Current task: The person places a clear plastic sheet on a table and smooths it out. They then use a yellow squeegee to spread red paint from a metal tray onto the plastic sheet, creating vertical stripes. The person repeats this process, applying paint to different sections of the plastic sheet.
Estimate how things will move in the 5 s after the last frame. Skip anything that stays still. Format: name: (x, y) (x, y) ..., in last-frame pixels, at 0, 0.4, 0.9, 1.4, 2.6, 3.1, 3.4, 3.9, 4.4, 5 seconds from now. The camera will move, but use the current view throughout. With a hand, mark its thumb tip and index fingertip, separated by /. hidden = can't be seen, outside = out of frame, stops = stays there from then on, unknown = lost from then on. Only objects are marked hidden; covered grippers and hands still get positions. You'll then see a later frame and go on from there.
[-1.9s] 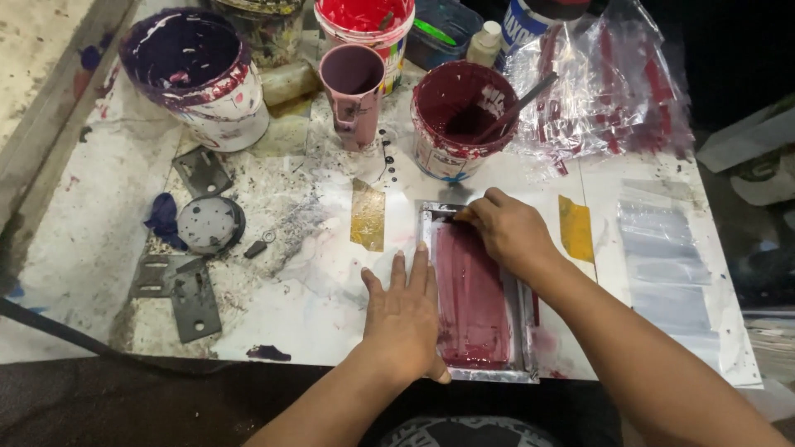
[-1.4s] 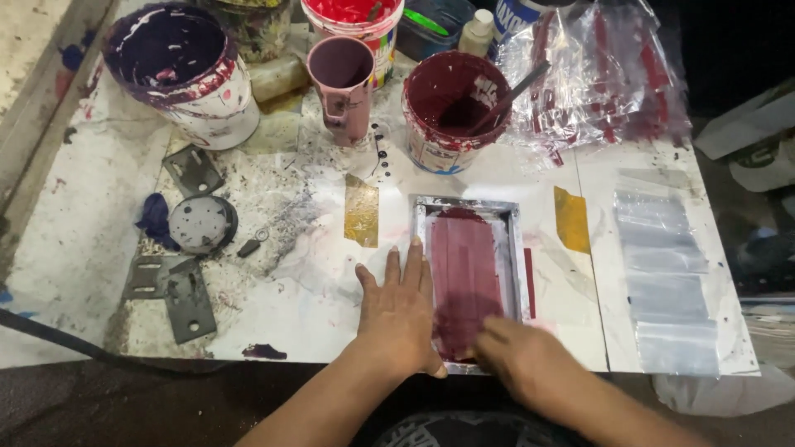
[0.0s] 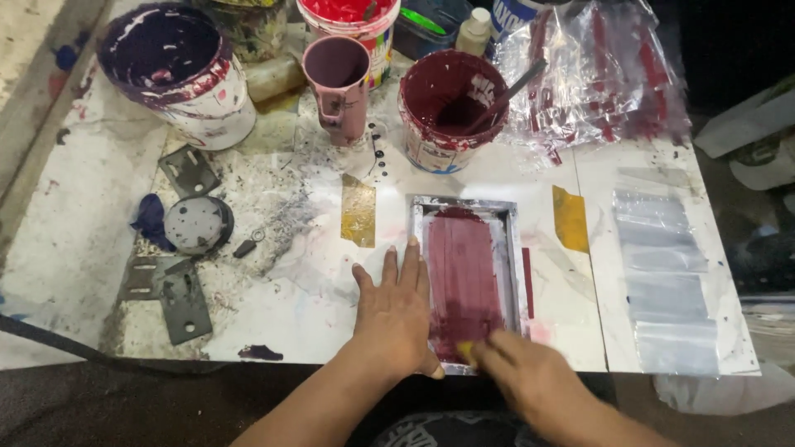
metal screen-printing frame with red paint: (466, 284) (466, 284) (466, 284) (466, 284) (473, 286) (475, 286) (475, 286) (475, 285) (475, 285) (388, 277)
yellow squeegee: (468, 351) (479, 325) (459, 240) (471, 361) (484, 364) stops
left hand: (439, 378)/(422, 260) (439, 380)/(424, 261) (440, 379)/(422, 259) (438, 379)/(422, 260) (422, 283)/(407, 288) (423, 283)/(408, 285) (426, 283)/(410, 288) (417, 282)/(409, 300) (412, 279)/(406, 296) (328, 277)/(318, 293)
right hand: (485, 368)/(469, 349) (488, 324)/(474, 328) (468, 245)/(470, 243) (479, 375)/(474, 365) (580, 320)/(578, 299) stops

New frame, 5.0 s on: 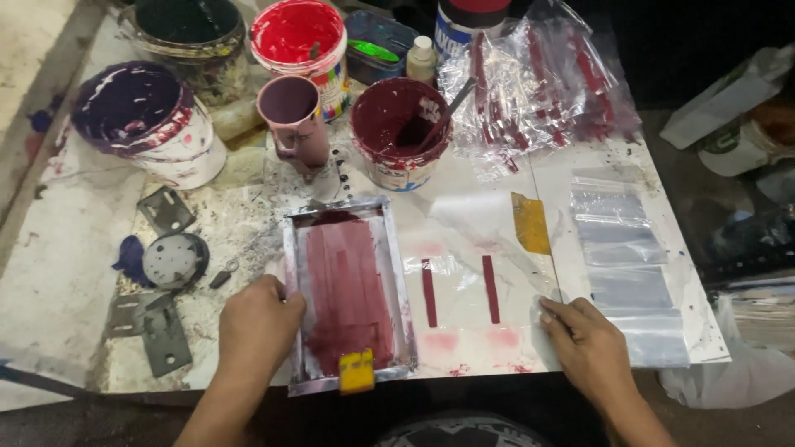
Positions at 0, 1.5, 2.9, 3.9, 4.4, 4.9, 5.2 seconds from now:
metal screen-printing frame with red paint: (347, 293) (366, 300) stops
left hand: (292, 298)/(284, 314) (315, 306)/(309, 319) (314, 306)/(307, 319) (316, 306)/(309, 317) (318, 296)/(305, 301) (350, 372)/(318, 293) (340, 398)/(318, 294)
right hand: (547, 319)/(544, 302) (441, 398)/(431, 364) (439, 396)/(428, 365) (438, 396)/(427, 365) (438, 398)/(428, 356) (436, 402)/(423, 361) (432, 396)/(423, 362)

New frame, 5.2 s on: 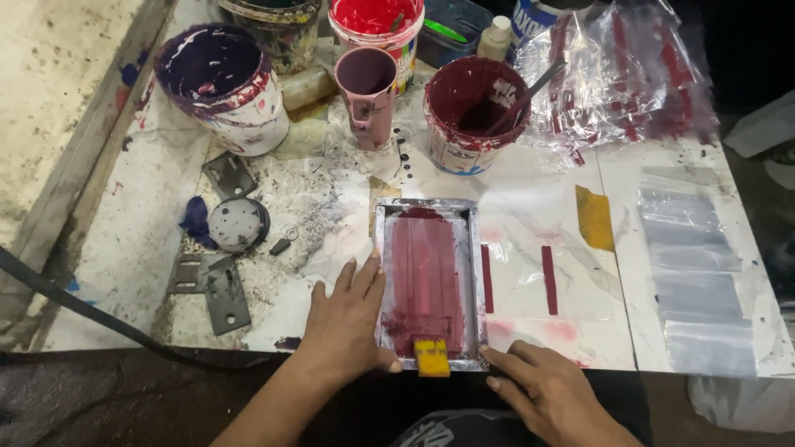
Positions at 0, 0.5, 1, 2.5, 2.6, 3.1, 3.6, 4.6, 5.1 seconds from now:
yellow squeegee: (431, 358) (428, 355) (426, 237) (428, 352) (434, 355) (418, 224) (429, 211) (435, 345) (421, 217)
right hand: (492, 381)/(484, 346) (435, 378)/(430, 352) (420, 238)/(418, 227) (444, 364)/(428, 351) (434, 359)/(433, 354) (418, 227)/(417, 224) (432, 217)/(425, 209) (435, 341)/(442, 344) (422, 219)/(430, 220)

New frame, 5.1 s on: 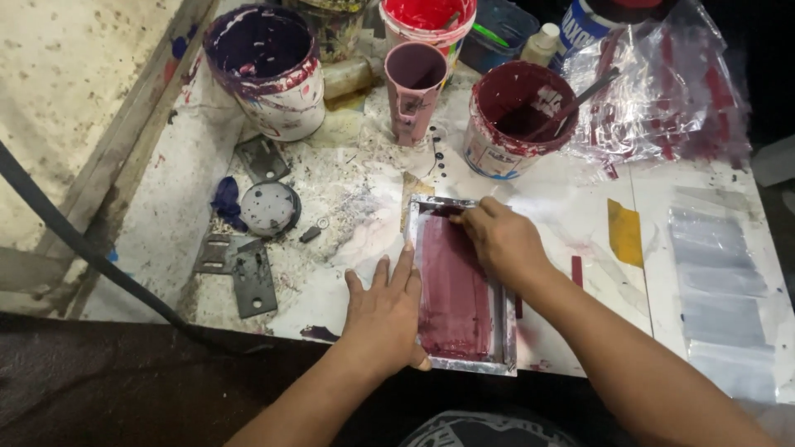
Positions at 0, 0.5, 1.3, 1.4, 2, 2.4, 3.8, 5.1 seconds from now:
yellow squeegee: (457, 219) (460, 323) (455, 209) (450, 212) (455, 318) (453, 216) (449, 337) (454, 360)
left hand: (428, 369)/(414, 273) (427, 368)/(415, 272) (426, 368)/(414, 272) (426, 368)/(415, 273) (425, 369)/(416, 274) (426, 369)/(414, 271) (422, 367)/(413, 270) (433, 313)/(413, 265)
right hand: (460, 221)/(467, 223) (468, 328)/(457, 325) (466, 213)/(460, 209) (457, 211)/(461, 214) (469, 318)/(456, 316) (462, 219)/(463, 217) (464, 352)/(455, 344) (511, 392)/(511, 358)

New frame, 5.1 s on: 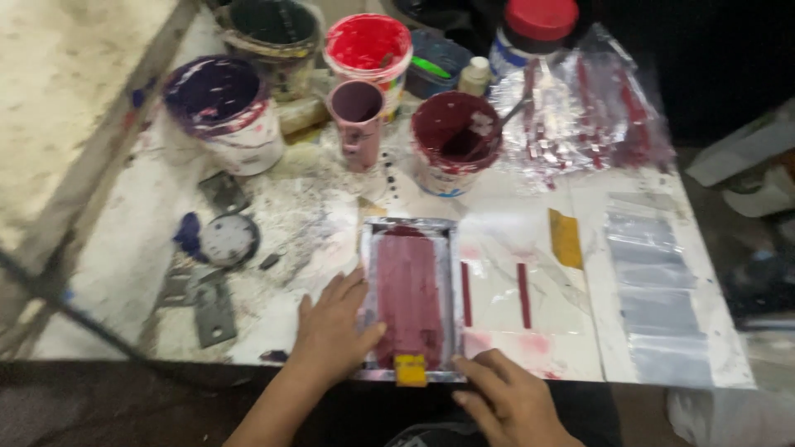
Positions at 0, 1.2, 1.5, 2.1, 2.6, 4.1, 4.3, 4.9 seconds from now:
metal screen-printing frame with red paint: (409, 298) (411, 298) (409, 300) (304, 257) (278, 243) (270, 245) stops
clear plastic sheet: (479, 296) (479, 296) (479, 296) (479, 296) (479, 296) (472, 291) (474, 290) (476, 277)
left hand: (385, 324)/(367, 281) (368, 298)/(359, 310) (362, 297)/(355, 307) (259, 258)/(254, 274) (213, 243)/(218, 241) (383, 270)/(375, 270) (381, 268)/(378, 271) (382, 261)/(379, 272)
right hand: (458, 394)/(455, 360) (579, 330)/(579, 314) (579, 329)/(580, 315) (579, 331)/(579, 316) (580, 330)/(581, 315) (578, 328)/(576, 317) (580, 325)/(578, 317) (578, 287)/(576, 295)

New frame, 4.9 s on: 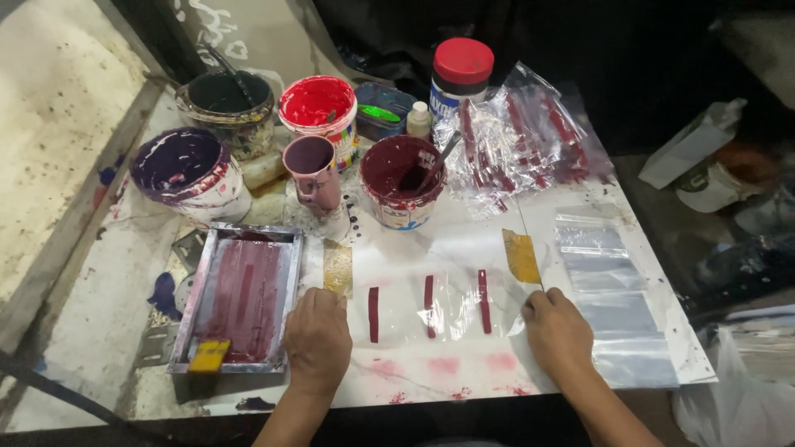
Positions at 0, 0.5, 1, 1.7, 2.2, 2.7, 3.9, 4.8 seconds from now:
clear plastic sheet: (430, 307) (521, 233) (562, 124) (528, 104) (533, 103) (521, 123) stops
left hand: (338, 302)/(336, 312) (426, 224)/(418, 242) (467, 110)/(466, 109) (450, 102)/(447, 104) (456, 79)/(450, 73) (473, 95)/(473, 82) unknown
right hand: (530, 306)/(532, 313) (627, 232)/(627, 237) (645, 117)/(645, 122) (593, 90)/(592, 91) (591, 78)/(586, 69) (549, 121)/(527, 114) (519, 135)/(496, 139) (596, 221)/(585, 207)

